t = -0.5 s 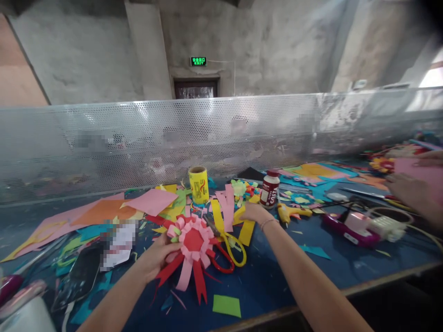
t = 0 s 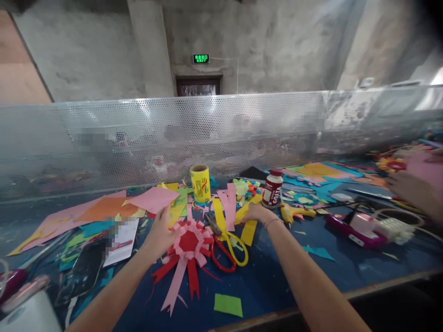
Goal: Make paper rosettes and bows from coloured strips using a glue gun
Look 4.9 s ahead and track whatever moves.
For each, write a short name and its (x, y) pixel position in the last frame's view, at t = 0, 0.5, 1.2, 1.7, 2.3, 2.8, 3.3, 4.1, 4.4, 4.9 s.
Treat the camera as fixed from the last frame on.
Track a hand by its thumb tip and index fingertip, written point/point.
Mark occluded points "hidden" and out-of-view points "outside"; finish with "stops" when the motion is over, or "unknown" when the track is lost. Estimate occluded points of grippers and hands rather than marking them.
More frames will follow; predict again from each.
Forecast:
yellow paper strip: (219, 216) (219, 216) (214, 229) (193, 220) (195, 222) (198, 225) (212, 240) (214, 251) stops
yellow glue gun: (296, 213) (296, 213) (296, 213) (296, 213) (293, 212) (295, 193) (273, 185) (244, 202) stops
left hand: (176, 227)/(172, 205) (185, 218)/(185, 211) (206, 238)/(206, 232) (199, 224)/(197, 227) (200, 228)/(198, 224) (202, 229)/(200, 226) (212, 242)/(208, 243) (214, 249)/(214, 254) (213, 247)/(212, 253) (212, 247)/(211, 252)

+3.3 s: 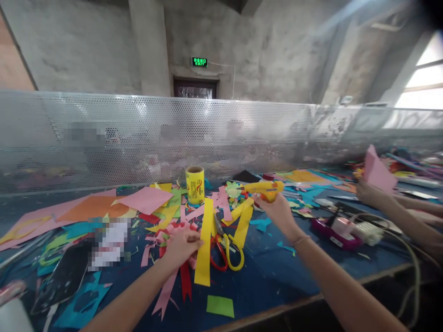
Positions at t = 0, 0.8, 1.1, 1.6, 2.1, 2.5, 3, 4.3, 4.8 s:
yellow paper strip: (205, 242) (207, 252) (207, 251) (207, 249) (203, 238) (196, 235) (196, 234) (195, 225) (197, 226)
yellow glue gun: (265, 189) (238, 204) (238, 204) (240, 204) (247, 202) (265, 219) (272, 229) stops
left hand: (206, 243)/(202, 245) (208, 250)/(208, 255) (206, 248)/(206, 254) (206, 248)/(204, 253) (204, 239)/(201, 240) (198, 229)/(197, 222) (195, 225)/(192, 226) (192, 222)/(196, 220) (193, 229)/(199, 223)
right hand: (255, 195)/(258, 195) (242, 213)/(243, 212) (242, 212)/(244, 213) (243, 213)/(245, 215) (245, 209)/(253, 203) (263, 222)/(271, 227) (228, 239)/(218, 231) (197, 221)/(200, 229) (199, 221)/(204, 230)

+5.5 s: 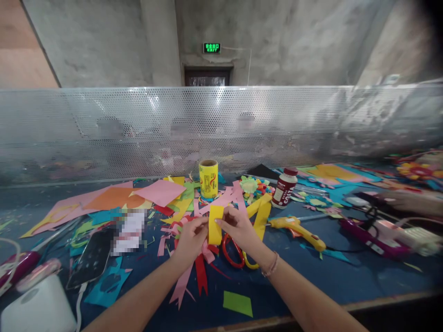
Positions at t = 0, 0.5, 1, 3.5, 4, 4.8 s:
yellow paper strip: (215, 225) (218, 220) (224, 226) (200, 208) (200, 208) (216, 222)
yellow glue gun: (296, 229) (296, 229) (296, 229) hidden (297, 212) (262, 199)
left hand: (211, 226)/(216, 225) (215, 226)/(211, 229) (219, 233)/(216, 236) (199, 211)/(200, 217) (200, 210)/(201, 217) (216, 227)/(212, 230)
right hand: (214, 219)/(222, 223) (217, 217)/(224, 220) (224, 214)/(228, 213) unknown

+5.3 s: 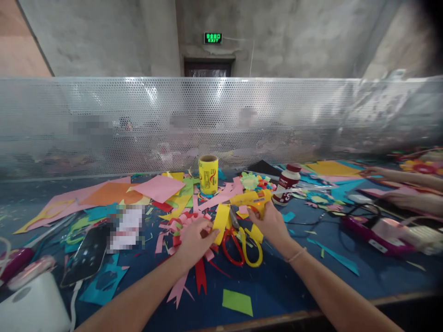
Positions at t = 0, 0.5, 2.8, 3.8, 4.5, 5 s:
pink and red paper rosette: (195, 236) (195, 236) (195, 236) (199, 237) (206, 230) (205, 229)
yellow paper strip: (221, 222) (220, 223) (197, 202) (213, 201) (225, 194) (230, 190)
yellow glue gun: (253, 200) (251, 201) (284, 224) (305, 229) stops
left hand: (217, 229)/(214, 235) (217, 229)/(214, 234) (197, 209)/(197, 211) (190, 228)/(180, 221) (200, 221)/(193, 194) (204, 220)/(198, 204)
right hand: (249, 207)/(257, 206) (248, 209)/(254, 208) (282, 216)/(283, 220) (214, 207)/(216, 205) (227, 197)/(228, 201) (230, 198)/(230, 196)

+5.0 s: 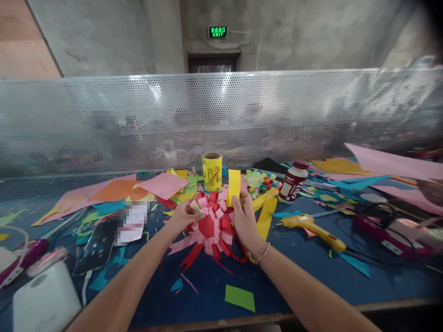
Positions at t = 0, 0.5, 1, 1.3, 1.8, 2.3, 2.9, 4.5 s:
pink and red paper rosette: (208, 225) (203, 214) (197, 200) (206, 210) (205, 214) (210, 205) (211, 214) (204, 198)
yellow paper strip: (234, 187) (239, 182) (240, 187) (249, 192) (247, 200) (242, 193) (241, 193) (220, 237)
left hand: (208, 216)/(201, 201) (200, 214)/(197, 200) (194, 208)/(187, 200) (190, 221)/(198, 218) (194, 210)/(197, 208) (202, 214)/(196, 203) (207, 211)/(201, 199) (207, 209)/(212, 200)
right hand: (233, 195)/(234, 193) (240, 188)/(241, 186) (244, 188)/(246, 180) (252, 197)/(251, 190) (251, 203)/(251, 202) (241, 200)/(238, 182) (240, 196)/(236, 188) (223, 227)/(206, 215)

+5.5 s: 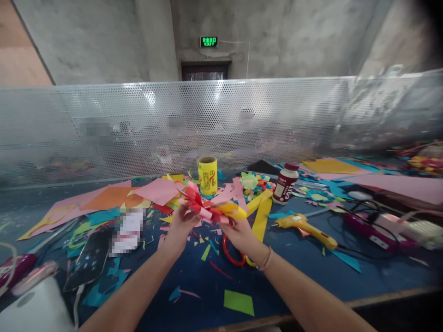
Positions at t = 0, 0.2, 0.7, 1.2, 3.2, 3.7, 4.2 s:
pink and red paper rosette: (204, 208) (206, 203) (203, 209) (198, 212) (203, 253) stops
yellow paper strip: (231, 211) (235, 198) (230, 193) (228, 202) (203, 229) stops
yellow glue gun: (305, 227) (305, 227) (305, 227) (305, 227) (294, 223) hidden hidden
left hand: (202, 214)/(193, 205) (197, 209)/(182, 197) (199, 214)/(187, 197) unknown
right hand: (217, 218)/(210, 209) (221, 211)/(215, 208) (218, 212)/(216, 205) (224, 213)/(220, 202) (301, 228)/(313, 237) unknown

